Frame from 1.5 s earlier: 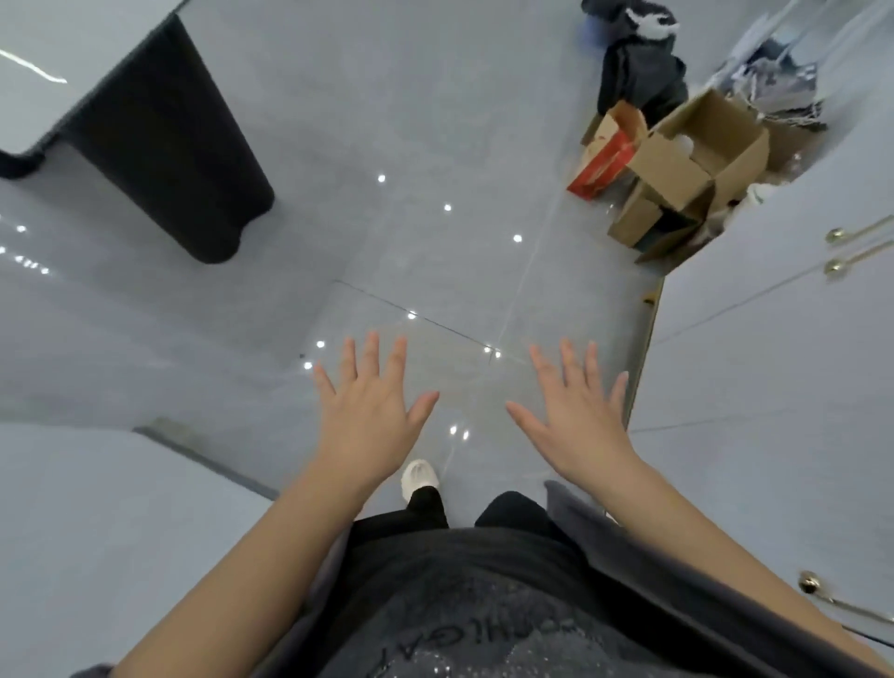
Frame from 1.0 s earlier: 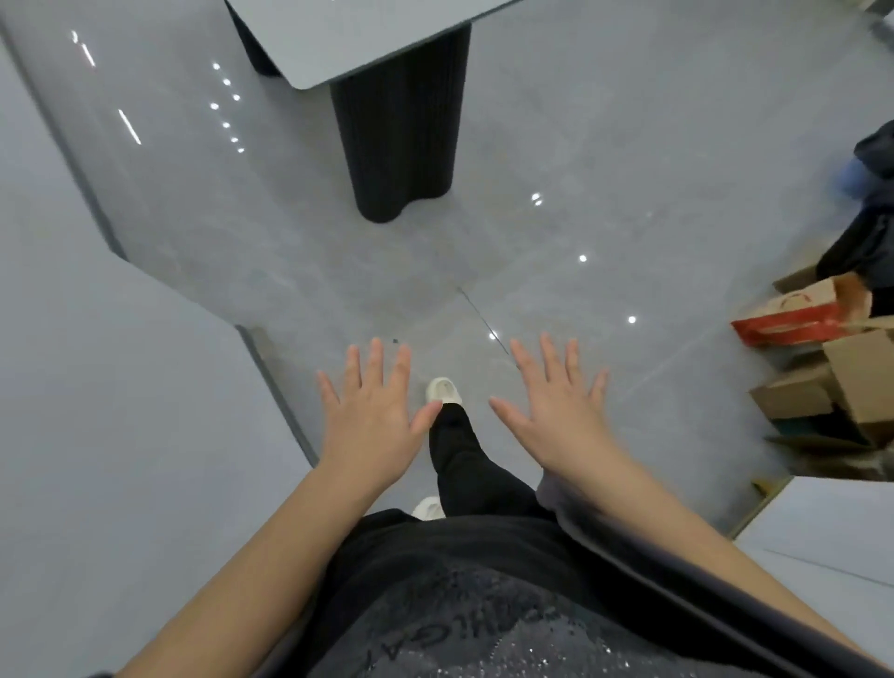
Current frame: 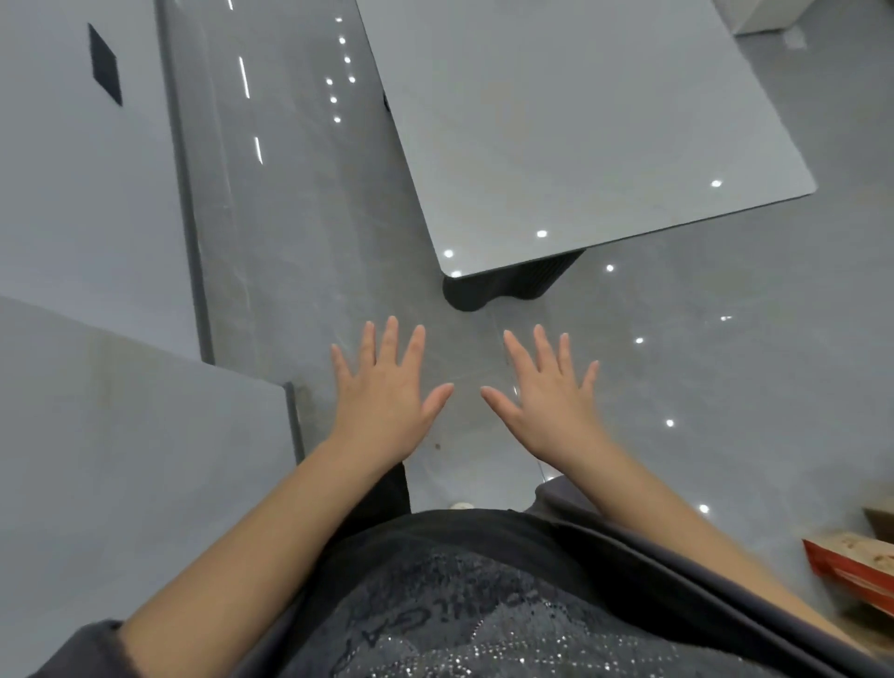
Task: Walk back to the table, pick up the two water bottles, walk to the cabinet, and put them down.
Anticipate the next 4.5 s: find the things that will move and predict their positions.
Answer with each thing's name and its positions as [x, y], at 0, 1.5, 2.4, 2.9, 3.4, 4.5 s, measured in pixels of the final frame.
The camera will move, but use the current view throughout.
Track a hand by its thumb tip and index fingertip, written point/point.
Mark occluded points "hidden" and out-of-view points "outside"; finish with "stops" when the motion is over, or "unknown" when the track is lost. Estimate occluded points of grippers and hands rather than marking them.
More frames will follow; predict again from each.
left hand: [448, 377]/[416, 317] outside outside outside outside outside
right hand: [484, 382]/[511, 327] outside outside outside outside outside

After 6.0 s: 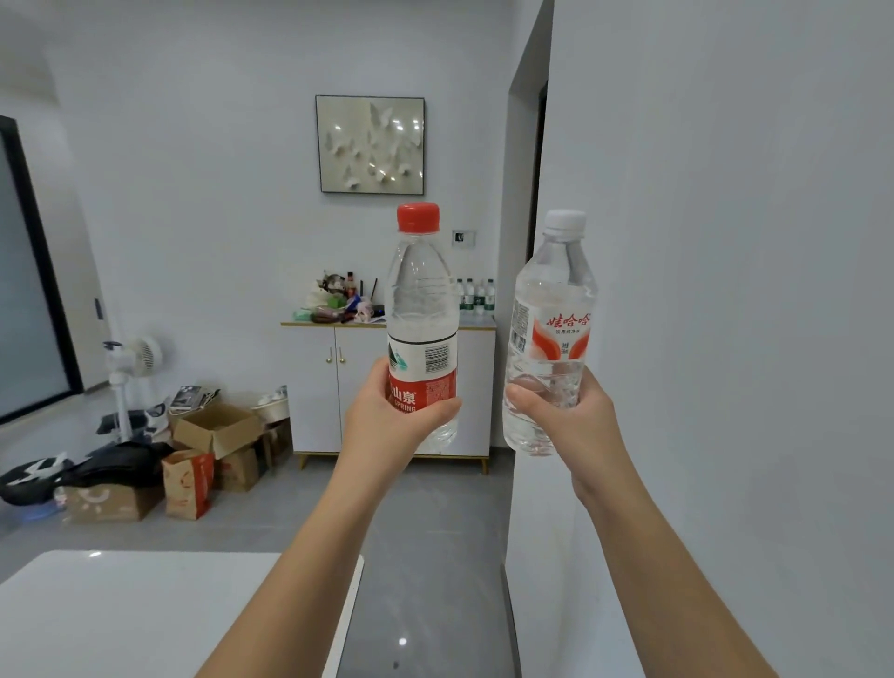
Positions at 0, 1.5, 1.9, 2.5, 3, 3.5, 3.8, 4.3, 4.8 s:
red-capped water bottle with red and white label: [422, 328] [437, 284] [422, 268] [426, 270] [444, 257] [450, 252] [456, 254] [470, 279] [474, 293]
white-capped water bottle with orange-red and white label: [550, 335] [485, 281] [460, 270] [459, 273] [475, 251] [477, 253] [476, 253] [484, 277] [488, 295]
left hand: [459, 403]/[427, 362] [453, 317]/[436, 300] [436, 297]/[425, 283] [438, 293]/[428, 282] [453, 277]/[444, 268] [457, 270]/[450, 263] [463, 271]/[457, 264] [475, 296]/[471, 290] [479, 311]/[473, 308]
right hand: [506, 388]/[531, 358] [473, 304]/[481, 296] [451, 290]/[460, 281] [451, 291]/[460, 284] [466, 268]/[474, 261] [469, 268]/[477, 262] [470, 268]/[477, 262] [480, 291]/[487, 287] [482, 313]/[490, 308]

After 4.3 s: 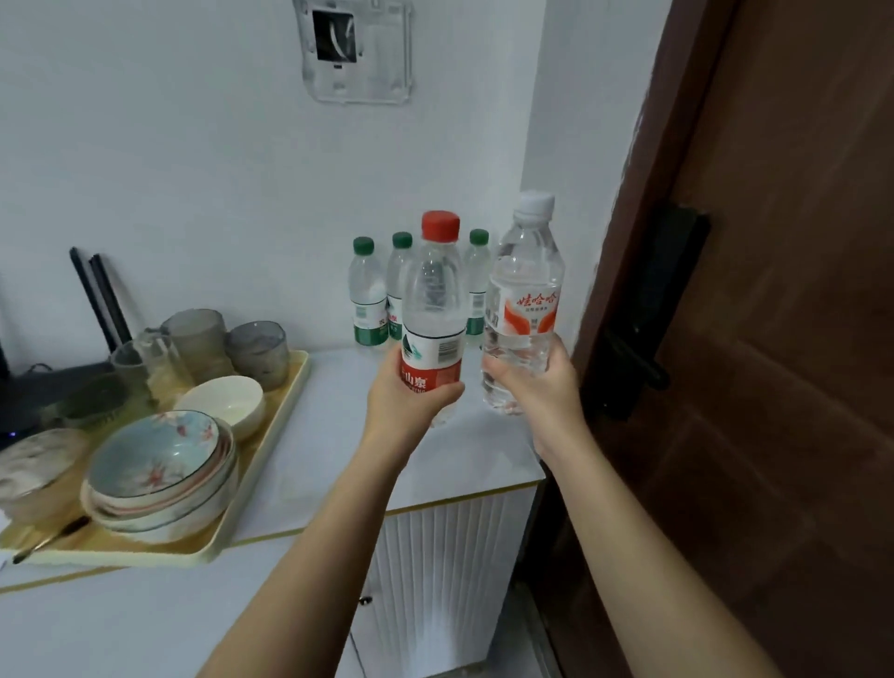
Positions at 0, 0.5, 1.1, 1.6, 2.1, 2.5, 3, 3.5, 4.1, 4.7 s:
red-capped water bottle with red and white label: [434, 319] [441, 332] [444, 321] [447, 297] [450, 300] [450, 300] [448, 303] hidden hidden hidden
white-capped water bottle with orange-red and white label: [521, 305] [496, 329] [488, 318] [485, 298] [486, 294] [486, 294] [487, 300] hidden hidden hidden
left hand: [459, 387]/[430, 345] [460, 388]/[431, 366] [460, 379]/[437, 351] [464, 351]/[436, 330] [463, 355]/[437, 328] [465, 358]/[435, 333] [421, 444]/[365, 435] outside unknown
right hand: [481, 360]/[511, 328] [470, 384]/[492, 353] [467, 381]/[491, 352] [476, 357]/[493, 341] [478, 353]/[500, 346] [481, 357]/[506, 346] [433, 438]/[436, 392] outside outside unknown

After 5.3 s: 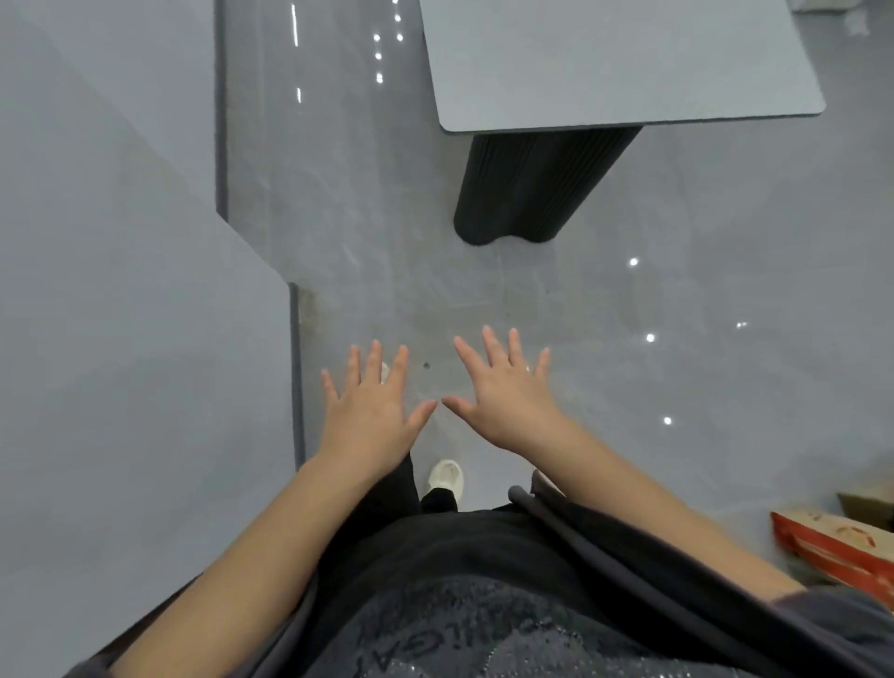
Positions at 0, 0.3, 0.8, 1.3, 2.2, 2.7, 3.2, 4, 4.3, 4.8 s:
left hand: [431, 393]/[399, 338] [396, 259]/[373, 217] [359, 113]/[345, 85] outside outside outside outside outside outside outside
right hand: [443, 390]/[459, 331] [421, 270]/[444, 226] [379, 119]/[410, 88] outside outside outside outside outside outside outside

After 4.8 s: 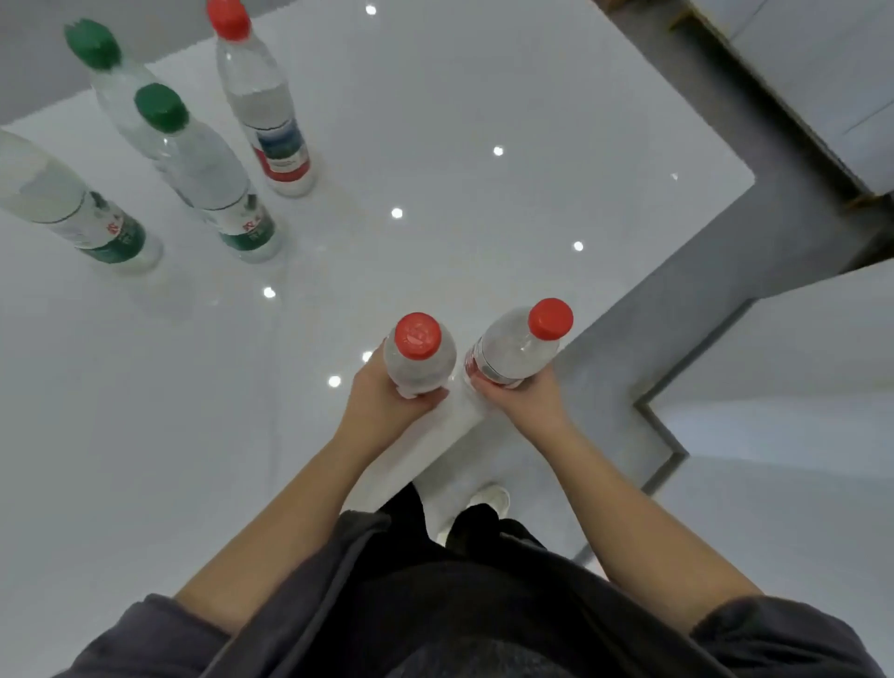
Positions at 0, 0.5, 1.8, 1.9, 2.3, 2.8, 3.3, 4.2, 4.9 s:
red-capped water bottle with red and white label: [419, 355] [674, 419] hidden hidden hidden hidden hidden outside outside
red-capped water bottle with landscape picture label: [514, 345] [828, 478] hidden hidden hidden hidden hidden outside outside
left hand: [443, 391]/[422, 361] [723, 506]/[707, 462] unknown
right hand: [470, 376]/[483, 356] [753, 486]/[776, 466] unknown

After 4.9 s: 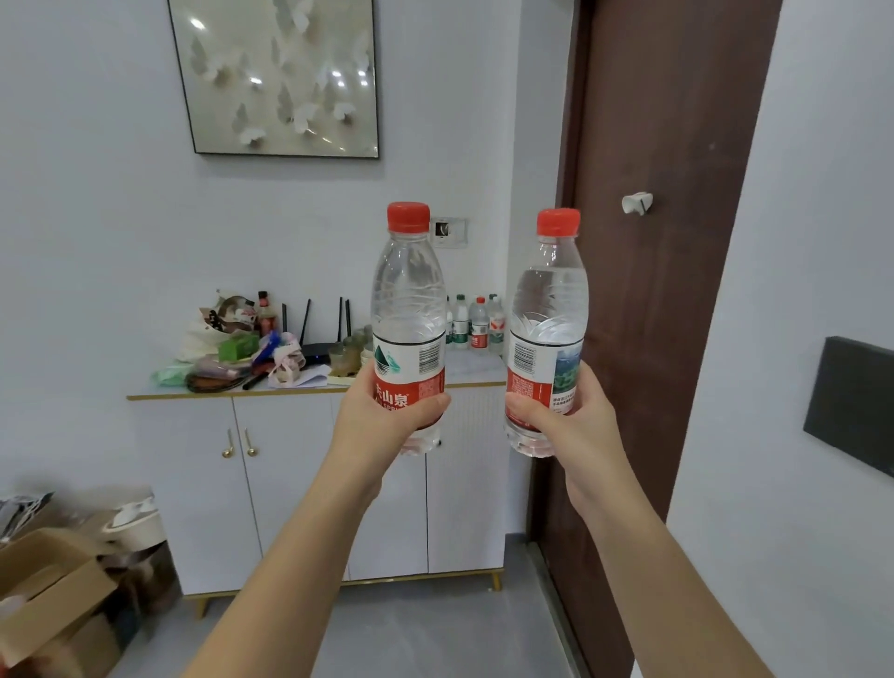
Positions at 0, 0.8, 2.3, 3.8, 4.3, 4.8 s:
red-capped water bottle with red and white label: [409, 328] [435, 281] [453, 309] [448, 324] stops
red-capped water bottle with landscape picture label: [546, 334] [518, 285] [484, 311] [465, 324] stops
left hand: [447, 401]/[420, 359] [459, 322]/[438, 303] [461, 334]/[452, 329] [454, 349]/[446, 343] stops
right hand: [508, 400]/[535, 353] [498, 320]/[512, 297] [472, 332]/[482, 321] [463, 350]/[472, 348] stops

